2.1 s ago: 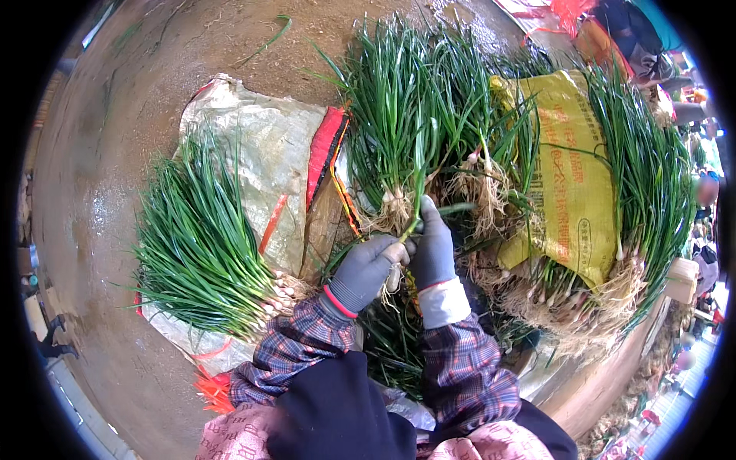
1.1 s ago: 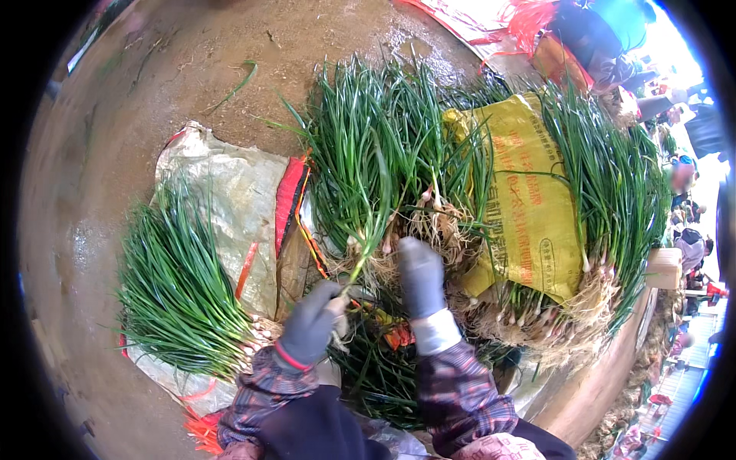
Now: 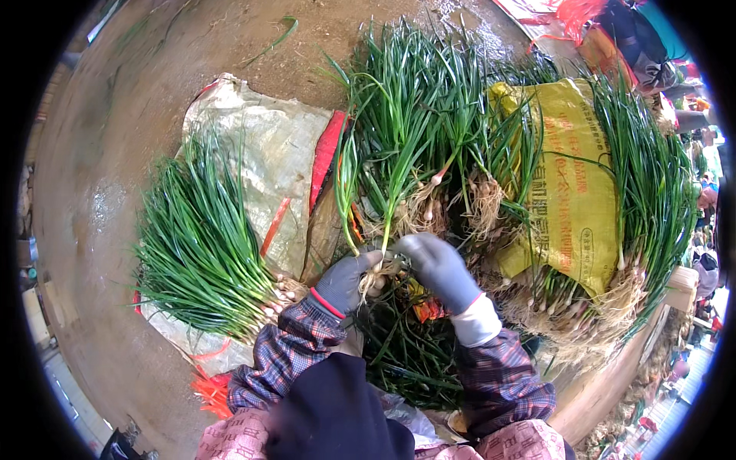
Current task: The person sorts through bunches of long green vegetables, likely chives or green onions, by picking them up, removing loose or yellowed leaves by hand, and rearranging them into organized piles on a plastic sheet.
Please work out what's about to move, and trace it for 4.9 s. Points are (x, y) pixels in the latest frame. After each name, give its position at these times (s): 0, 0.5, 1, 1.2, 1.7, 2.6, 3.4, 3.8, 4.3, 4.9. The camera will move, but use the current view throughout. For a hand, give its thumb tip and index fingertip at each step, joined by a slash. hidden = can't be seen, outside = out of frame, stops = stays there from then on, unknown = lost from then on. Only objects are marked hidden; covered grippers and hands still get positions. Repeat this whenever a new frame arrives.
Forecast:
bunch of green onions: (346, 201) (373, 212) (335, 207) (348, 198) (318, 184) (346, 187) (340, 189) (364, 185) (379, 202) (352, 180)
green onion stalk: (396, 190) (395, 183) (381, 195) (387, 187) (337, 172) (354, 182) hidden hidden hidden hidden
green onion stalk: (460, 138) (460, 138) (460, 138) (460, 138) (460, 138) (399, 182) (374, 169) (400, 170) (408, 189) (386, 166)
left hand: (377, 250)/(390, 257) (389, 266)/(392, 266) (372, 259)/(393, 254) (380, 261)/(385, 239) (339, 230)/(356, 228) (374, 242)/(374, 239) (338, 237)/(360, 244) (362, 238)/(382, 253) (385, 254)/(406, 265) (360, 224)/(374, 231)
right hand: (407, 242)/(405, 250) (383, 220)/(408, 239) (423, 333)/(426, 287) (380, 262)/(378, 256) (434, 378)/(412, 346) (415, 194)/(400, 221) (432, 212)/(422, 225) (397, 199)/(402, 205) (428, 239)/(401, 236) (431, 207)/(433, 214)

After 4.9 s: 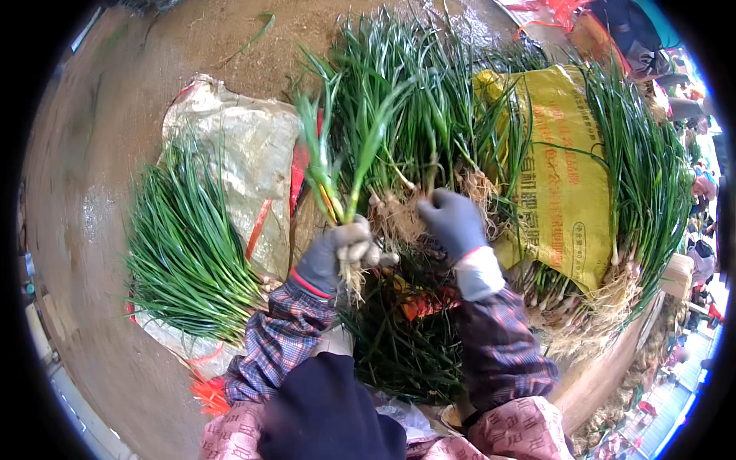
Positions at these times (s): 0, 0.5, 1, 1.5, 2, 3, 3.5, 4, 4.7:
bunch of green onions: (336, 178) (339, 205) (345, 213) (341, 206) (278, 184) (290, 171) (310, 181) (332, 192) (299, 179)
green onion stalk: (362, 167) (355, 183) (363, 203) (352, 196) hidden hidden hidden hidden hidden
green onion stalk: (432, 155) (393, 198) (388, 194) (381, 187) hidden hidden hidden hidden hidden
green onion stalk: hidden hidden hidden hidden hidden hidden (430, 133) (386, 192) (337, 162)
left hand: (346, 223)/(361, 230) (373, 257)/(383, 266) (366, 268)/(378, 283) (350, 259)/(372, 276) (319, 253)/(347, 247) (336, 220)/(354, 217) (362, 233)/(384, 239) (383, 243)/(402, 246) (338, 215)/(357, 214)
right hand: (423, 201)/(426, 208) (370, 279)/(383, 278) (380, 229)/(388, 238) (399, 257)/(398, 229) (398, 308)/(387, 311) (468, 342)/(452, 309) (429, 161)/(437, 164) (410, 192)/(391, 214) (421, 334)/(415, 338)

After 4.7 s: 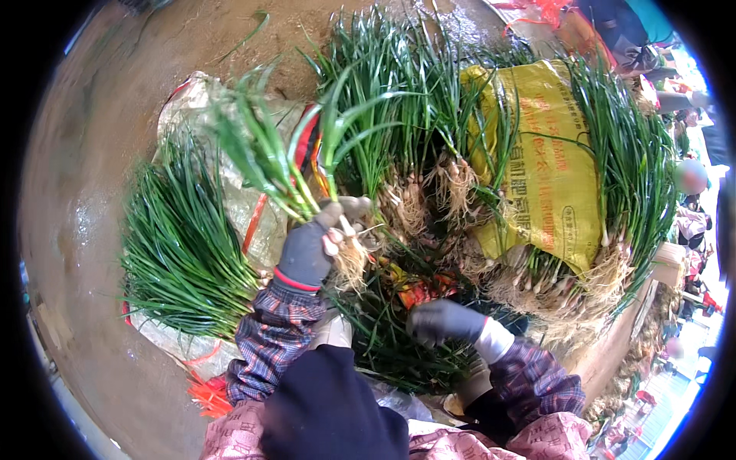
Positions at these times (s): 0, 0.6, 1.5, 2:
bunch of green onions: (293, 172) (306, 179) (291, 198) (301, 191)
green onion stalk: (330, 155) (342, 166) (324, 190) hidden
green onion stalk: hidden (430, 134) (386, 181) (363, 168)
left hand: (332, 207)/(350, 205) (362, 216)/(378, 212) (347, 248)/(354, 247) (348, 253)/(353, 250)
right hand: (416, 322)/(409, 327) (442, 166)/(450, 174) (377, 247)/(383, 242) (340, 202)/(350, 205)

